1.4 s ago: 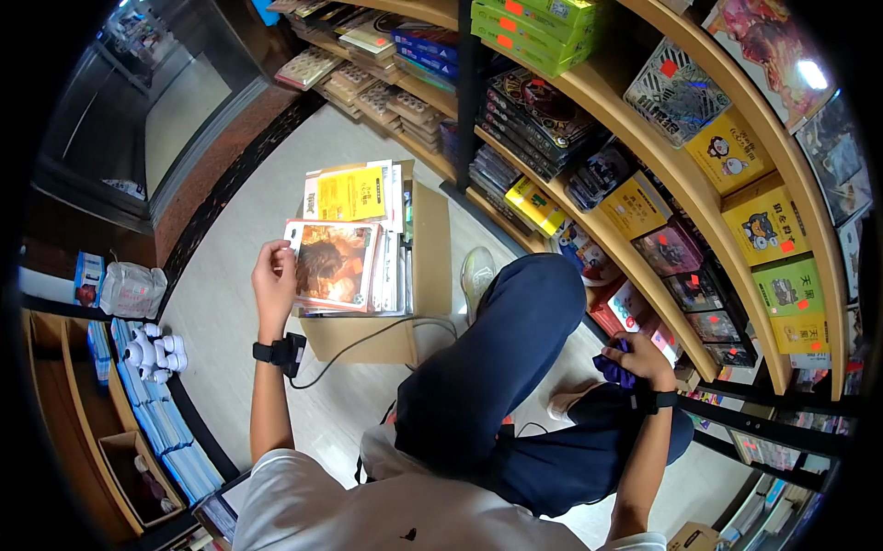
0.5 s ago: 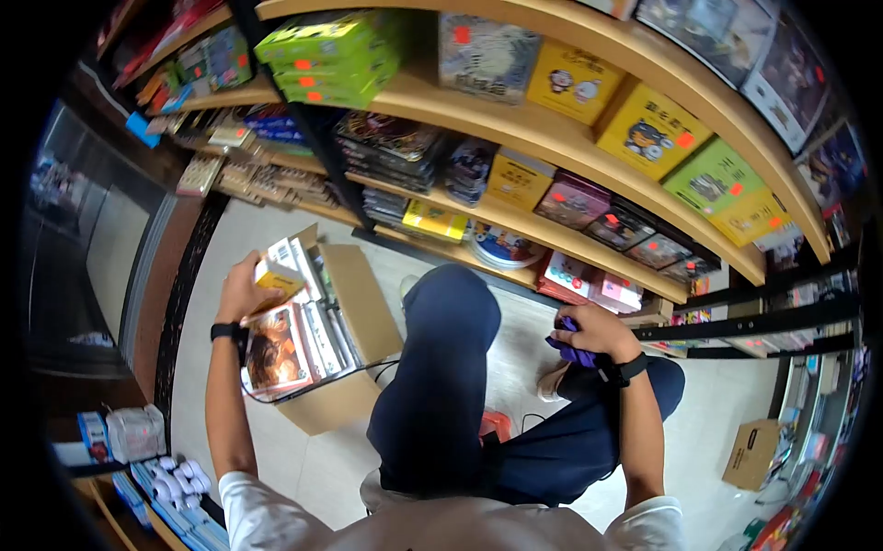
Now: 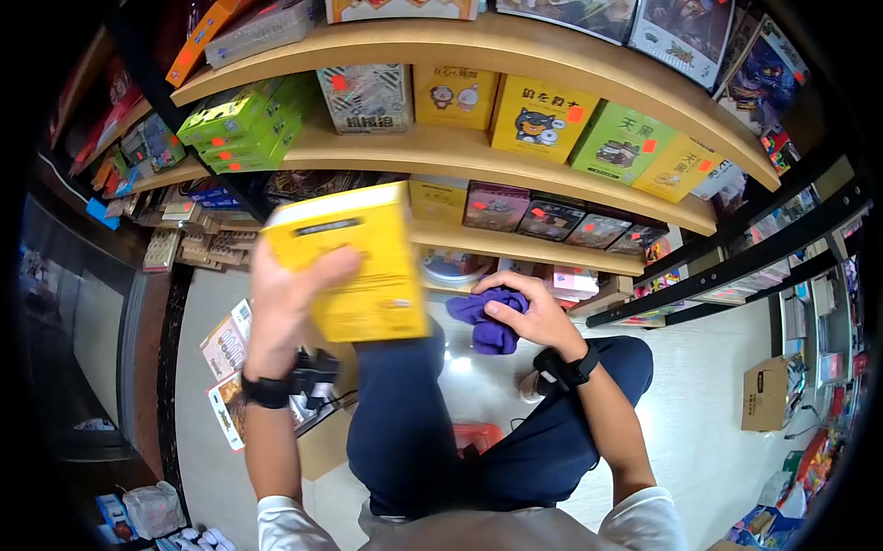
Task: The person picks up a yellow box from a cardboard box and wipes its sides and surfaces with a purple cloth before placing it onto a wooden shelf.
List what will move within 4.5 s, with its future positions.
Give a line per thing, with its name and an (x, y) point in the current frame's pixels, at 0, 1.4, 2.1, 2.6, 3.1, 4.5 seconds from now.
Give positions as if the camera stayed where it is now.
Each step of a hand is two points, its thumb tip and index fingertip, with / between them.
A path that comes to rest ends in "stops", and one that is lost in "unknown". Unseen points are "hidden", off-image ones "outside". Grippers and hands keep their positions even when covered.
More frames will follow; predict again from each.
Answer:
yellow game box with cartoon characters: (350, 262) (497, 244) (527, 283) (537, 273) (547, 273) (517, 252)
purple cloth: (490, 318) (583, 273) (569, 275) (580, 285) (574, 282) (537, 286)
left hand: (355, 254)/(335, 220) (497, 229)/(538, 237) (535, 258)/(557, 257) (503, 233)/(513, 243) (547, 254)/(555, 255) (493, 229)/(537, 236)
right hand: (485, 309)/(480, 292) (626, 248)/(604, 235) (566, 261)/(570, 245) (562, 266)/(571, 246) (570, 256)/(575, 244) (534, 301)/(532, 276)

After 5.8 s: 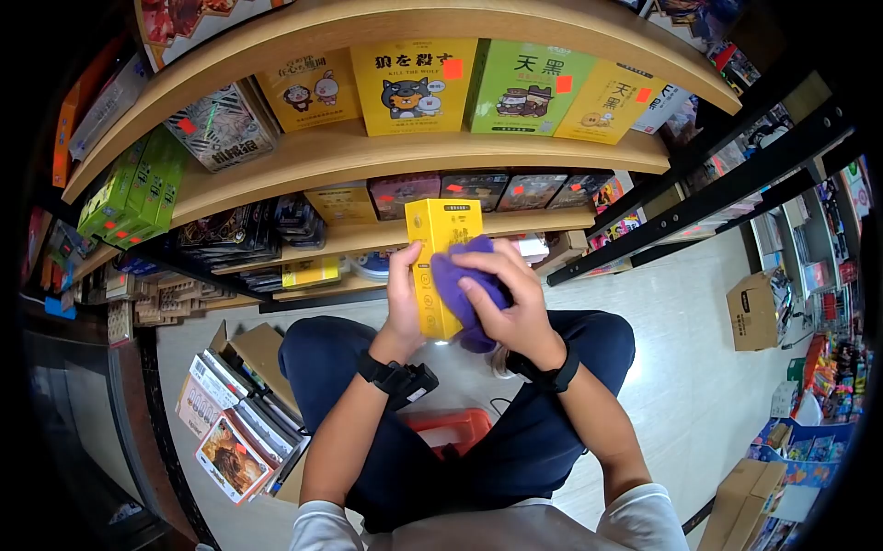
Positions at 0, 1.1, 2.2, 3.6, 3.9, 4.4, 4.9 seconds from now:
yellow game box with cartoon characters: (441, 266) (409, 256) (438, 264) (473, 331) (483, 337) (472, 320) (482, 334)
purple cloth: (472, 289) (449, 287) (504, 267) (531, 285) (518, 286) (529, 275) (522, 284)
left hand: (413, 240)/(461, 232) (387, 235)/(429, 222) (393, 247)/(447, 226) (492, 314)/(500, 302) (511, 331)/(512, 310) (491, 308)/(494, 286) (508, 330)/(511, 307)
right hand: (465, 282)/(459, 259) (470, 324)/(431, 288) (509, 253)/(500, 226) (539, 287)/(518, 278) (532, 292)/(509, 280) (537, 276)/(520, 264) (535, 290)/(511, 283)

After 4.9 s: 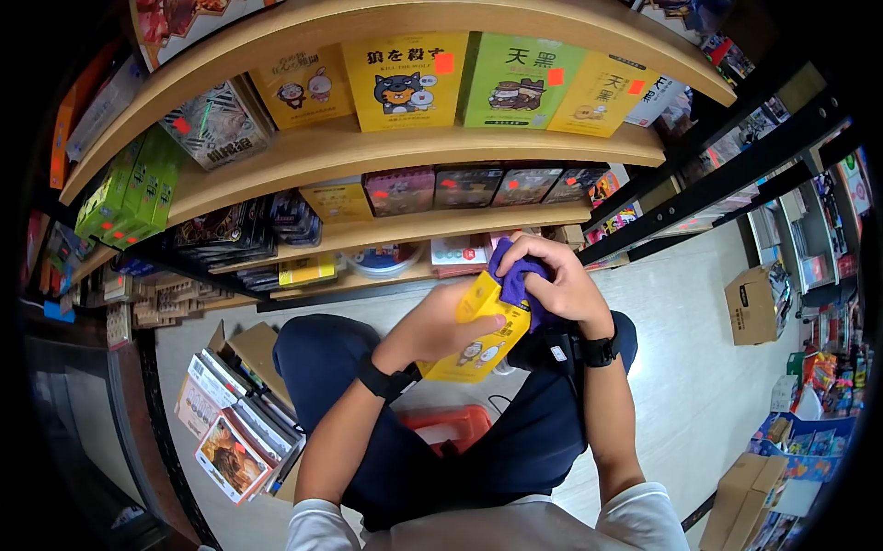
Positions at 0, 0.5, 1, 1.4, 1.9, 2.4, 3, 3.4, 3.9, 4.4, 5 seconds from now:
yellow game box with cartoon characters: (477, 328) (476, 325) (463, 303) (450, 278) (399, 249) (385, 237) (392, 233) (396, 228) (394, 226) (408, 229) (488, 297)
purple cloth: (517, 277) (509, 272) (524, 259) (511, 257) (477, 278) (449, 304) (450, 305) (459, 294) (444, 309) (471, 286) (509, 221)
left hand: (503, 324)/(506, 300) (504, 318)/(500, 300) (473, 287)/(478, 268) (439, 253)/(447, 239) (362, 244)/(373, 228) (342, 240)/(353, 223) (339, 239)/(361, 216) (349, 232)/(364, 217) (341, 238)/(359, 220) (353, 230)/(382, 208) (465, 279)/(478, 260)
right hand: (530, 283)/(506, 276) (524, 279)/(502, 267) (534, 255)/(519, 243) (511, 250)/(505, 233) (485, 256)/(476, 239) (466, 268)/(453, 248) (459, 278)/(447, 263) (475, 263)/(465, 246) (455, 290)/(445, 260) (483, 265)/(481, 246) (523, 245)/(511, 227)

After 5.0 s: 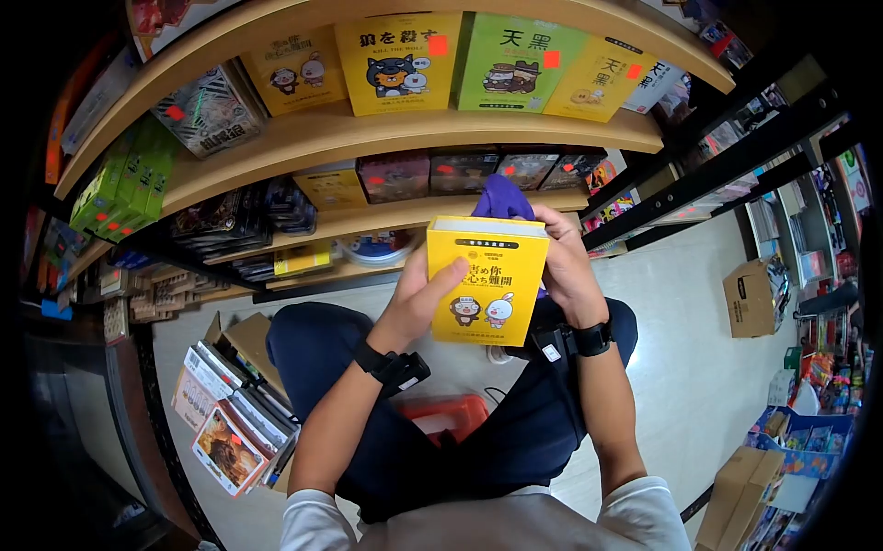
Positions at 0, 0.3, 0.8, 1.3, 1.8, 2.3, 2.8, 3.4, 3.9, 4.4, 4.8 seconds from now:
yellow game box with cartoon characters: (484, 281) (454, 255) (437, 246) (436, 244) (431, 243) (433, 243) (429, 240) (435, 259) (472, 285) (463, 277) (410, 234)
purple cloth: (505, 204) (461, 175) (448, 171) (445, 168) (439, 164) (439, 165) (434, 163) (462, 177) (494, 225) (507, 224) (484, 237)
left hand: (461, 262)/(474, 244) (430, 237)/(441, 223) (400, 223)/(419, 210) (395, 222)/(418, 208) (392, 220)/(412, 204) (391, 222)/(415, 206) (383, 219)/(405, 201) (383, 241)/(411, 213) (475, 280)/(478, 251) (465, 262)/(468, 243) (371, 208)/(394, 198)
right hand: (519, 228)/(507, 210) (660, 264)/(642, 256) outside outside outside outside outside (499, 220)/(483, 179) (520, 234)/(507, 203) (521, 240)/(511, 219) (484, 250)/(484, 221)

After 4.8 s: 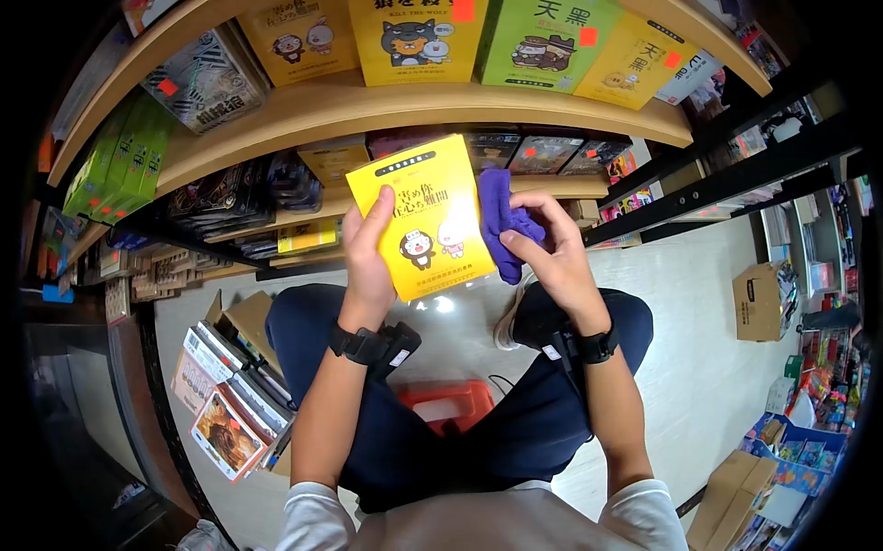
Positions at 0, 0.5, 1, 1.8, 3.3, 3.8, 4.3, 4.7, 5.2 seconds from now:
yellow game box with cartoon characters: (424, 218) (393, 204) (411, 200) (467, 246) (403, 208) (414, 209) (410, 209) (410, 207) (421, 215)
purple cloth: (505, 225) (473, 259) (459, 281) (545, 216) (477, 272) (465, 288) (452, 294) (438, 306) (515, 240)
left hand: (380, 188)/(407, 177) (335, 198)/(363, 175) (355, 194)/(380, 175) (427, 228)/(451, 203) (340, 200)/(366, 174) (354, 196)/(381, 174) (351, 199)/(377, 176) (353, 198)/(381, 175) (365, 196)/(398, 176)
right hand: (505, 239)/(505, 208) (483, 247)/(477, 216) (474, 260)/(466, 228) (548, 229)/(545, 204) (484, 260)/(487, 231) (473, 263)/(468, 236) (466, 268)/(459, 238) (439, 293)/(426, 266) (524, 236)/(523, 209)

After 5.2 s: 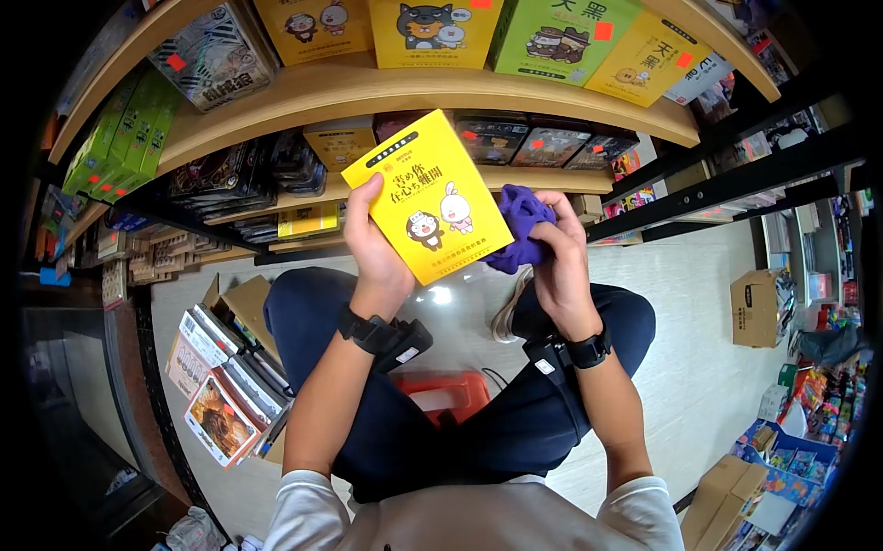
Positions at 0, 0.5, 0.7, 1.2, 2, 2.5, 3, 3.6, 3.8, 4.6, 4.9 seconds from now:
yellow game box with cartoon characters: (428, 198) (466, 233) (482, 245) (484, 264) (496, 282) (475, 246) (448, 228) (447, 194) (442, 195) (448, 200) (464, 197)
purple cloth: (521, 229) (540, 222) (558, 204) (546, 227) (531, 237) (552, 222) (513, 245) (516, 234) (511, 240) (496, 250) (505, 239)
left hand: (372, 177)/(406, 159) (435, 199)/(459, 190) (463, 214)/(483, 205) (492, 241)/(500, 229) (512, 274)/(508, 252) (472, 227)/(476, 210) (409, 195)/(433, 182) (492, 220)/(436, 169) (482, 218)/(421, 167) (488, 215)/(434, 170) (495, 208)/(433, 162)
right hand: (530, 224)/(530, 198) (537, 227)/(534, 203) (559, 217)/(558, 189) (562, 234)/(543, 221) (541, 242)/(523, 226) (564, 220)/(552, 205) (498, 252)/(500, 207) (486, 251)/(508, 202) (484, 256)/(502, 206) (480, 274)/(494, 218) (485, 263)/(505, 219)

